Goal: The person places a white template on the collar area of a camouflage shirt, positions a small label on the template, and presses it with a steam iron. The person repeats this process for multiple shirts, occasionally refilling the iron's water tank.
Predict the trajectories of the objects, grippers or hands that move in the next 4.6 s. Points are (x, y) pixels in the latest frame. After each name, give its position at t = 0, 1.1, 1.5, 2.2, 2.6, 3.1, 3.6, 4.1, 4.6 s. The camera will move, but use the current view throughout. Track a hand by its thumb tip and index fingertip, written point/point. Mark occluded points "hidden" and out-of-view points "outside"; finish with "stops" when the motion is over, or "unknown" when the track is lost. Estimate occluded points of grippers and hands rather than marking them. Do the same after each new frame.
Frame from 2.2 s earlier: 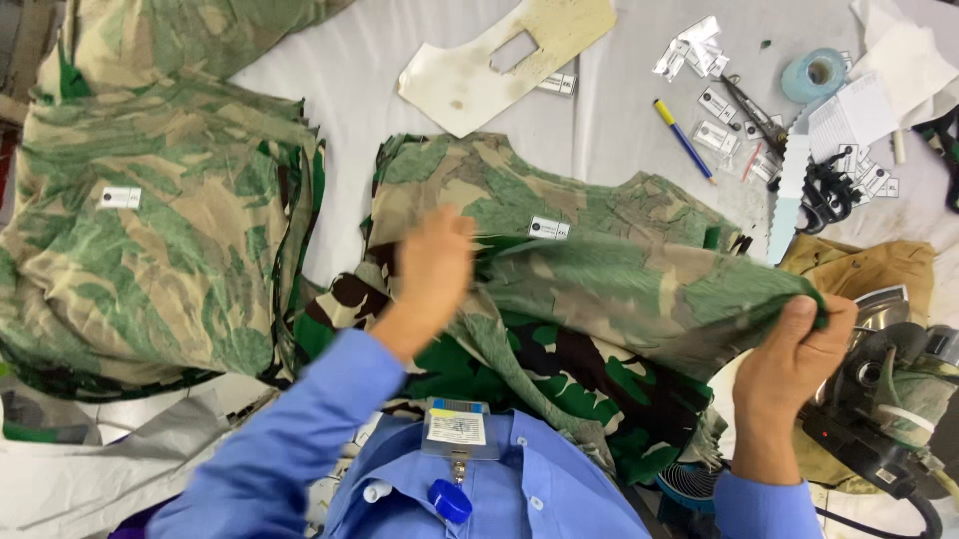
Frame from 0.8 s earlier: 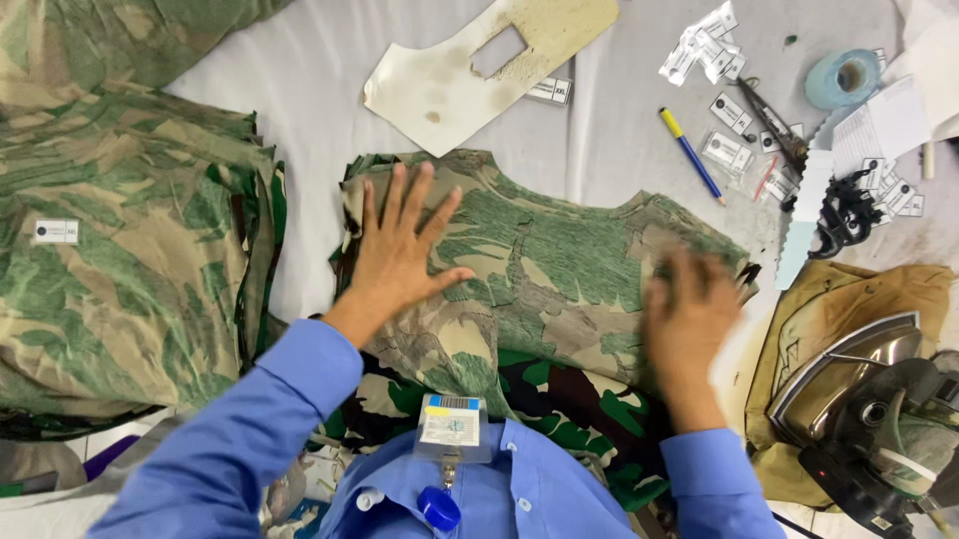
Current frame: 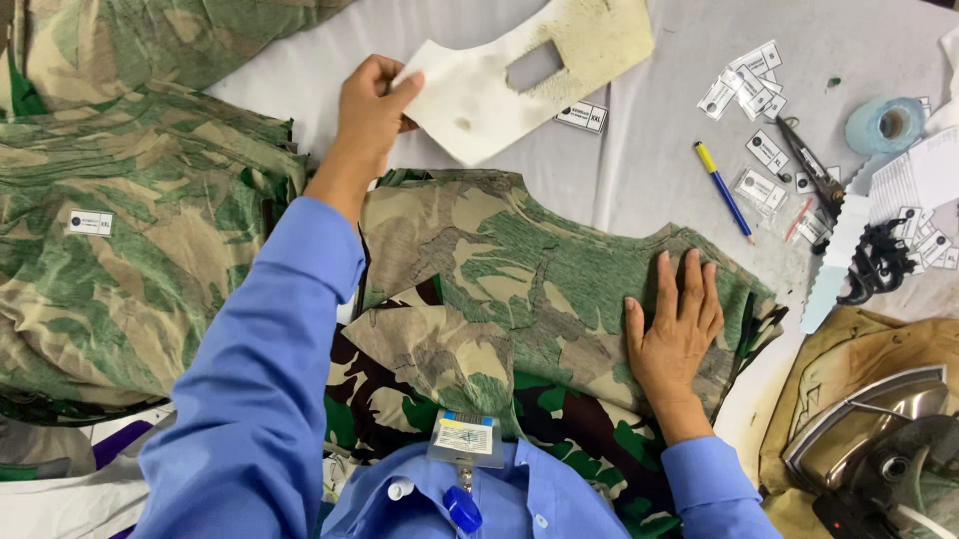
white collar template: (530, 75) (567, 289) (567, 284) stops
camouflage shirt panel: (562, 292) (557, 337) stops
small stack of size labels: (583, 115) (583, 115) (583, 115) (580, 122) (652, 173) (656, 172) (651, 175) stops
left hand: (417, 83)/(406, 86) (541, 299)/(542, 245) stops
right hand: (632, 298)/(661, 259) (674, 290)/(679, 303) (678, 301)/(679, 288) (576, 140)/(596, 109) (648, 186)/(667, 162) (653, 188)/(678, 167) (671, 189)/(686, 183) (659, 213)/(680, 209) (690, 208)/(700, 212)

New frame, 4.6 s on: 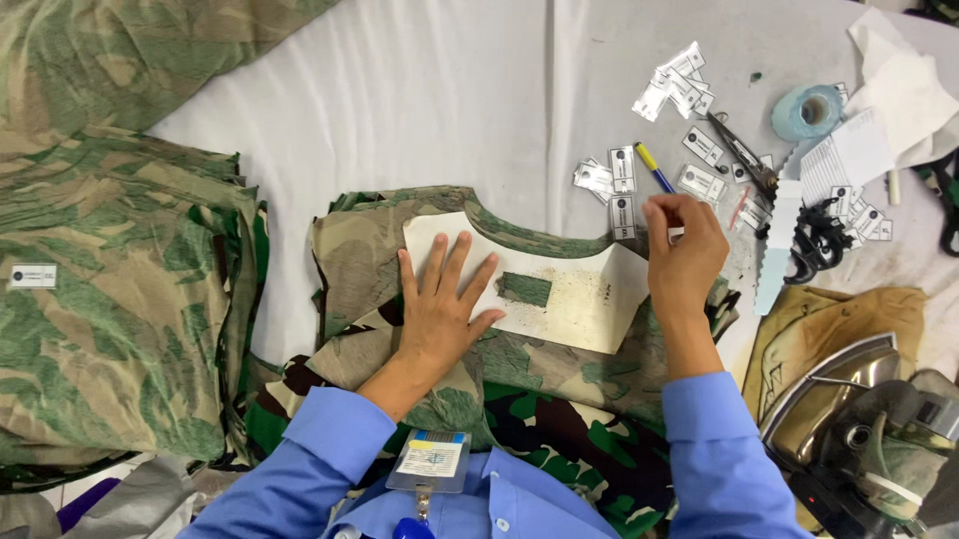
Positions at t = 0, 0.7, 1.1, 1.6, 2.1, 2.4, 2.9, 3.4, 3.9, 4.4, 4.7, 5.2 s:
small white XXL label: hidden hidden hidden (610, 199) (596, 300) (594, 295) (518, 295) (524, 293) stops
small white XXL label: (622, 217) (616, 208) (590, 207) stops
left hand: (507, 310)/(497, 258) (505, 310)/(496, 256) (506, 311)/(498, 257) (506, 311)/(497, 259) (507, 311)/(497, 261) (507, 313)/(498, 261) (506, 314)/(497, 261) (502, 316)/(495, 263) (502, 314)/(492, 264) (500, 315)/(498, 269) (497, 320)/(507, 281) (493, 316)/(506, 284)
right hand: (638, 210)/(648, 213) (627, 223)/(636, 212) (603, 214)/(622, 206) (618, 219)/(631, 213) (612, 307)/(611, 310) (614, 309)/(609, 312) (531, 299)/(549, 282) (538, 332)/(535, 304) (544, 329)/(535, 303) (549, 325)/(535, 303) (549, 326)/(537, 302) (905, 412)/(890, 396)

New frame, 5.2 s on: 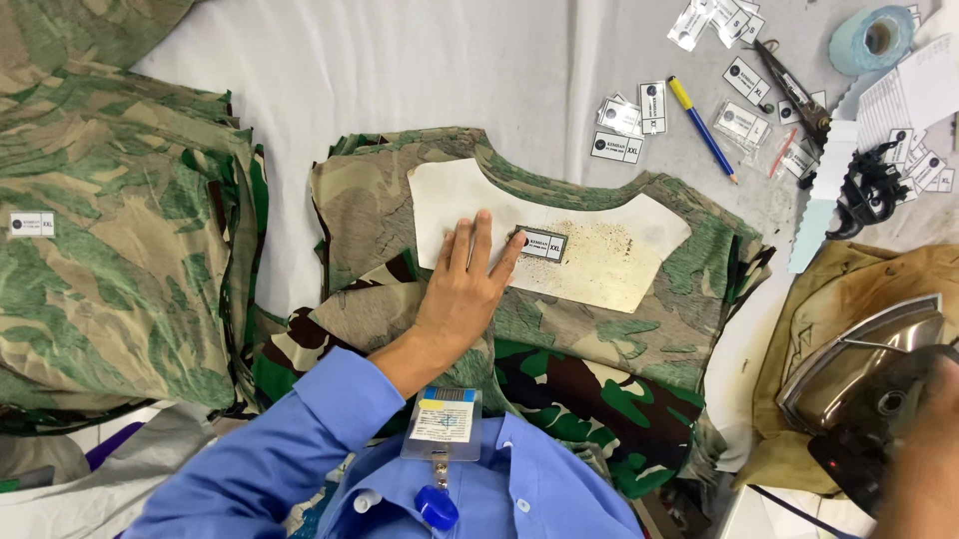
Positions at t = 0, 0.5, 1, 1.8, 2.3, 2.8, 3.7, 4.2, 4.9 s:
white collar template: (548, 243) (546, 241) (540, 230) (545, 246) (364, 52) (364, 52) (364, 52) (372, 35) (540, 251)
steam iron: (881, 398) (835, 387) (626, 290) (871, 387) stops
camouflage shirt panel: hidden hidden hidden hidden (579, 382) (511, 317) (544, 263) (537, 260) (533, 307)
small white XXL label: (542, 246) (540, 243) (521, 241) (534, 254) (534, 254) (534, 254) hidden hidden hidden
left hand: (506, 267)/(521, 233) (503, 273)/(518, 235) (503, 274)/(513, 233) (416, 189)/(414, 190) (431, 299)/(432, 254) (351, 222)/(351, 229) (474, 286)/(475, 189) (273, 81)/(246, 78) (446, 199)/(431, 171)
right hand: (945, 374)/(929, 357) (885, 361)/(900, 351) (597, 327)/(617, 280) (937, 373)/(908, 393) (523, 427)/(533, 426) (674, 375)/(671, 372) (627, 272)/(656, 233) (637, 269)/(660, 234) (650, 254)/(659, 262)

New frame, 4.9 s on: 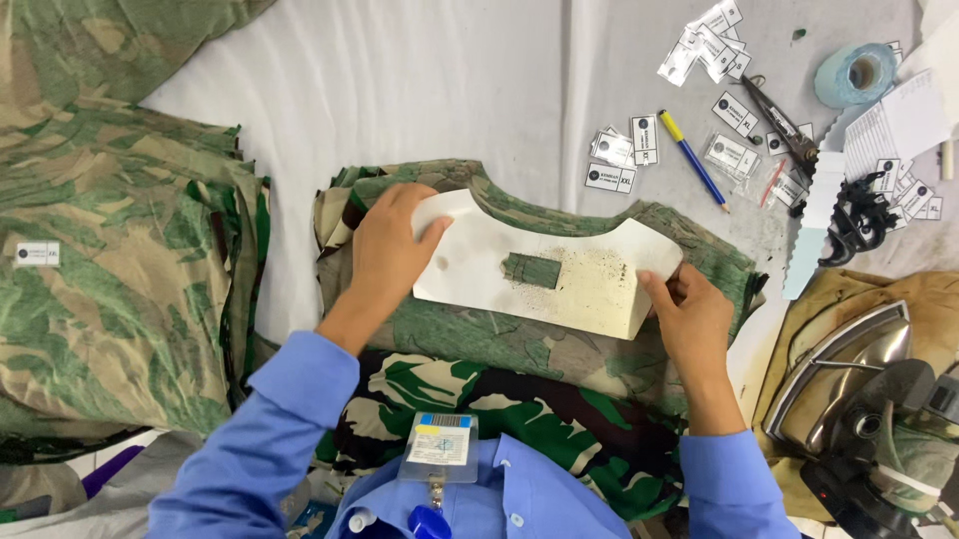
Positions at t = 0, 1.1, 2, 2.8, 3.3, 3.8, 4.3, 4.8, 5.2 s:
white collar template: (539, 271) (539, 268) (538, 267) (547, 266) (544, 267) (538, 257) (532, 248) (542, 275) (509, 182)
steam iron: (869, 404) (869, 404) (869, 404) (869, 404) (877, 407) (633, 319) (606, 314) (900, 435) (906, 430)
small white XXL label: (608, 178) (678, 205) (532, 270) (540, 270) (536, 270) (527, 270) (533, 271) stops
left hand: (445, 222)/(430, 195) (516, 292)/(509, 239) (518, 291)/(507, 238) (509, 299)/(520, 262) (498, 295)/(516, 262) (482, 298)/(514, 264) (481, 274)/(474, 231) (419, 224)/(419, 213) (341, 193)/(320, 174)
right hand: (648, 273)/(658, 281) (684, 222)/(693, 224) (555, 290)/(557, 272) (574, 306)/(569, 282) (938, 399)/(932, 415) (611, 367)/(618, 300) (578, 351)/(593, 301) outside/(943, 416) (646, 379)/(662, 351)

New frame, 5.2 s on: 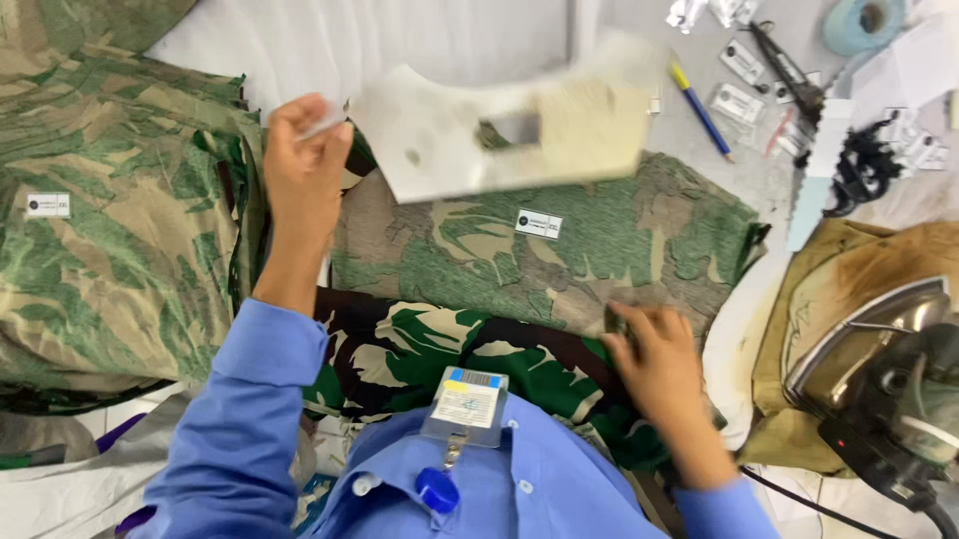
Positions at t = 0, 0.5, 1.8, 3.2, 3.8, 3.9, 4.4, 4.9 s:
white collar template: (509, 132) (502, 109) stops
steam iron: (887, 386) (887, 386) (865, 372) (831, 397) (835, 389) (838, 391) (807, 390) (767, 357)
dark iron rest pad: hidden outside (922, 408) (862, 392) (843, 384) (861, 391) outside (805, 340)
left hand: (344, 134)/(322, 117) (381, 367)/(379, 362) (937, 405)/(945, 407) (936, 458)/(919, 457) (928, 454)/(912, 453) (940, 456)/(921, 455) (908, 456)/(892, 457) (851, 407)/(854, 413)
right hand: (642, 335)/(659, 308) (614, 394)/(625, 400) outside (929, 442)/(934, 450) (884, 460)/(879, 473) (895, 467)/(896, 484) outside (896, 402)/(883, 405)

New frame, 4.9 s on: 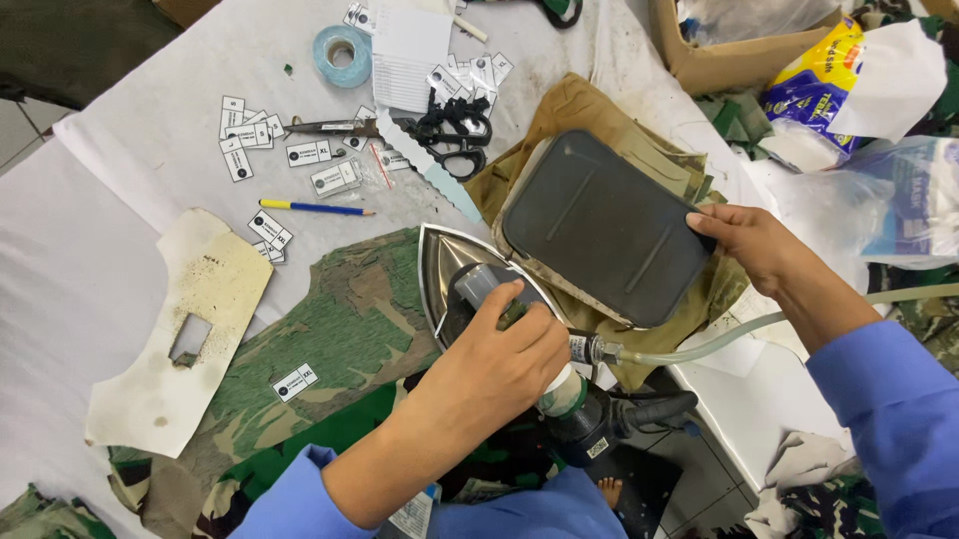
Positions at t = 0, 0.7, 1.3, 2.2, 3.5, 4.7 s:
white collar template: (186, 338) (186, 338) (186, 338) (186, 338) (183, 333) (314, 384)
steam iron: (502, 326) (595, 241) (615, 217) stops
dark iron rest pad: (605, 226) (579, 175) stops
camouflage shirt panel: hidden hidden (288, 482) (301, 468) (281, 403) (305, 447)
left hand: (533, 342)/(542, 342) (653, 245)/(651, 255) (420, 372)/(410, 370) (192, 530)/(194, 526) (99, 415)/(80, 432) (262, 431)/(230, 411)
right hand: (690, 218)/(687, 226) (750, 184)/(762, 143) (530, 412)/(512, 389) (450, 340)/(446, 324) (345, 289)/(350, 301) (367, 294)/(380, 282)

